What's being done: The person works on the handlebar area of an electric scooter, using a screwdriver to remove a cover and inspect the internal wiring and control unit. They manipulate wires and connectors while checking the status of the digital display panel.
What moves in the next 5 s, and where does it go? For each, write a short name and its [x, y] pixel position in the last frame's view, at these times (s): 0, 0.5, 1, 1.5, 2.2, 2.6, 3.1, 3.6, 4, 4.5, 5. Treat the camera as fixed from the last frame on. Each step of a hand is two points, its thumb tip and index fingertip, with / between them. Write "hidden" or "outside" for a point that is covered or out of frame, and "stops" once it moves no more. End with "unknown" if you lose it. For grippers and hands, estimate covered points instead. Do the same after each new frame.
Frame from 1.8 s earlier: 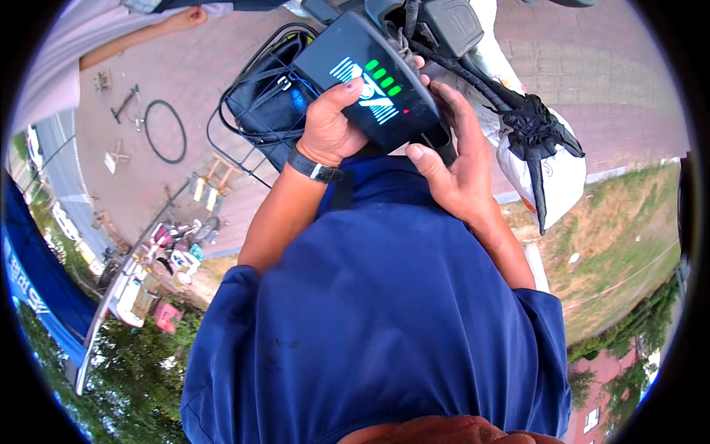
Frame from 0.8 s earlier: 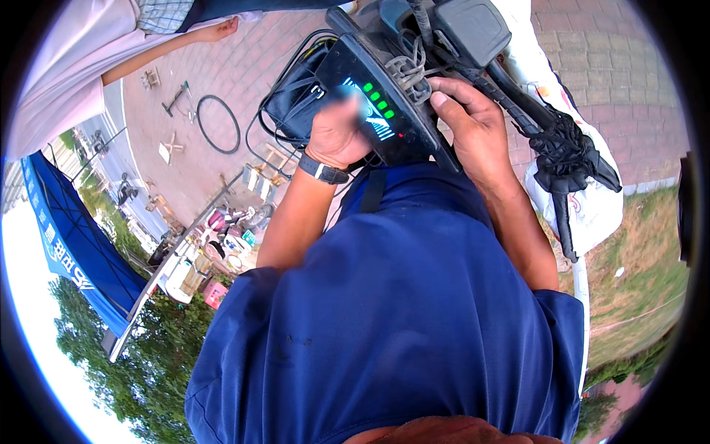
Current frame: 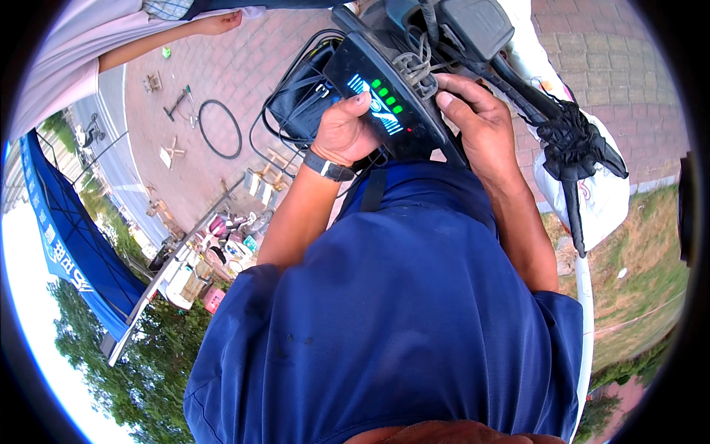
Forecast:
black scooter display panel with green lights: [384, 100] [380, 103] [366, 101] [365, 97] [361, 97] [368, 95] [382, 88] [399, 81] [404, 76] [402, 79] [397, 87]
left hand: [364, 95]/[392, 69] [369, 104]/[392, 74] [349, 103]/[374, 71] [351, 102]/[368, 66] [349, 101]/[368, 67] [352, 91]/[374, 61] [374, 85]/[384, 62] [394, 78]/[404, 61] [394, 70]/[405, 56] [393, 67]/[405, 56] [389, 73]/[397, 66]
right hand: [442, 98]/[431, 82] [441, 99]/[431, 78] [431, 84]/[418, 45] [422, 76]/[407, 51] [419, 76]/[410, 55] [425, 76]/[414, 48] [448, 111]/[445, 86] [423, 149]/[454, 84] [422, 147]/[453, 81] [426, 150]/[447, 86] [429, 161]/[446, 88]

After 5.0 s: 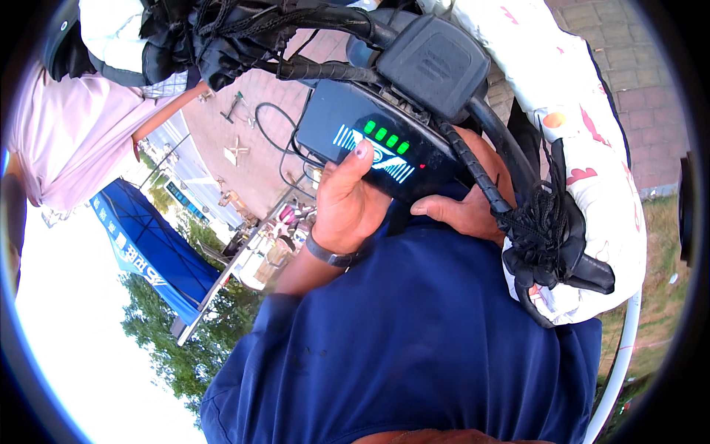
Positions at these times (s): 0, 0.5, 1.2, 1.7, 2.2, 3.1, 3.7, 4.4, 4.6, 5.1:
black scooter display panel with green lights: [379, 142] [378, 146] [374, 145] [375, 145] [374, 146] [376, 146] [390, 125] [382, 125] [383, 127] [378, 130]
left hand: [359, 141]/[381, 113] [363, 146]/[382, 116] [360, 143]/[379, 113] [359, 145]/[379, 113] [359, 145]/[383, 114] [361, 141]/[380, 112] [381, 116]/[400, 98] [369, 123]/[373, 89] [370, 126]/[377, 96] [362, 131]/[369, 99]
right hand: [421, 209]/[438, 127] [422, 221]/[421, 134] [421, 222]/[419, 139] [419, 224]/[418, 132] [417, 222]/[419, 132] [419, 216]/[430, 134] [552, 218]/[560, 207] [659, 210]/[644, 161] [626, 241]/[617, 160] [588, 282]/[605, 175]

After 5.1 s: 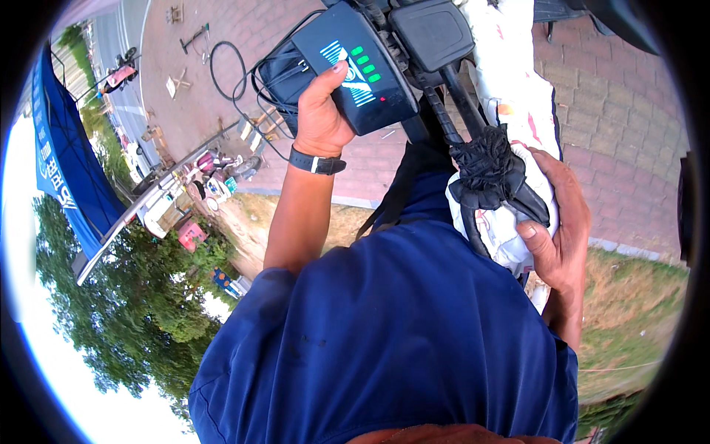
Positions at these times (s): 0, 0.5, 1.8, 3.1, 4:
black scooter display panel with green lights: [355, 69] [350, 72] [333, 86] [334, 87] [341, 81]
left hand: [342, 64]/[358, 43] [341, 66]/[355, 45] [313, 76]/[351, 53] [315, 79]/[349, 55] [329, 80]/[344, 54]

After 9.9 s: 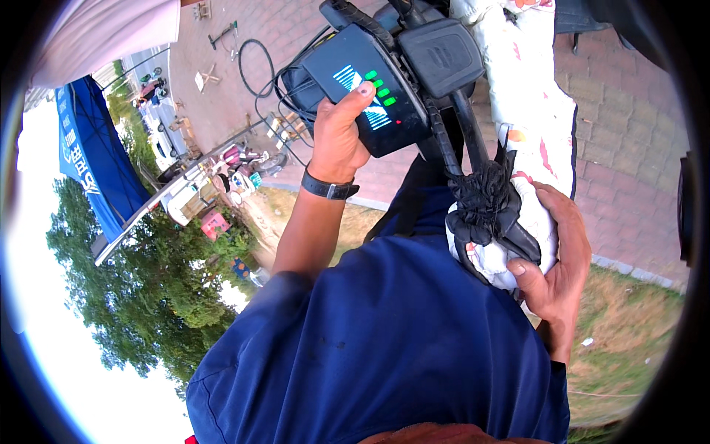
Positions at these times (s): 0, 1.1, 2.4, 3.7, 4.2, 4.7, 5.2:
black scooter display panel with green lights: [368, 91] [372, 84] [356, 104] [358, 100] [358, 97] [362, 94] [367, 91]
left hand: [366, 86]/[367, 65] [372, 83]/[385, 61] [341, 104]/[354, 76] [355, 101]/[357, 75] [359, 99]/[362, 74] [360, 97]/[364, 72] [368, 91]/[374, 65]
right hand: [510, 266]/[546, 194] [545, 243]/[576, 200] [504, 273]/[555, 206] [503, 278]/[553, 208] [504, 277]/[554, 206] [505, 274]/[557, 206] [519, 261]/[561, 204]

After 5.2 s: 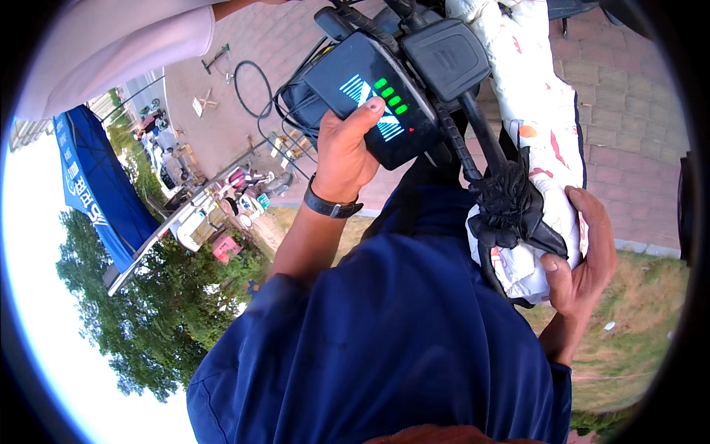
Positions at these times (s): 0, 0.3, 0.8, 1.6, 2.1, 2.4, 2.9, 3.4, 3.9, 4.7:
black scooter display panel with green lights: [374, 102] [376, 99] [376, 100] [366, 107] [369, 106] [363, 100] [364, 94] [355, 87] [346, 92] [344, 93]
left hand: [375, 101]/[377, 74] [383, 98]/[388, 74] [379, 99]/[380, 78] [368, 110]/[366, 81] [369, 106]/[369, 81] [357, 100]/[368, 76] [352, 93]/[373, 73] [341, 81]/[370, 68] [338, 82]/[369, 66] [335, 84]/[366, 68]
right hand: [544, 258]/[577, 195] [550, 251]/[582, 191] [548, 254]/[580, 191] [533, 274]/[570, 198] [540, 261]/[575, 194] [549, 249]/[585, 192] [586, 232]/[606, 205] [430, 230]/[447, 210] [383, 159]/[395, 123] [367, 168]/[391, 121]

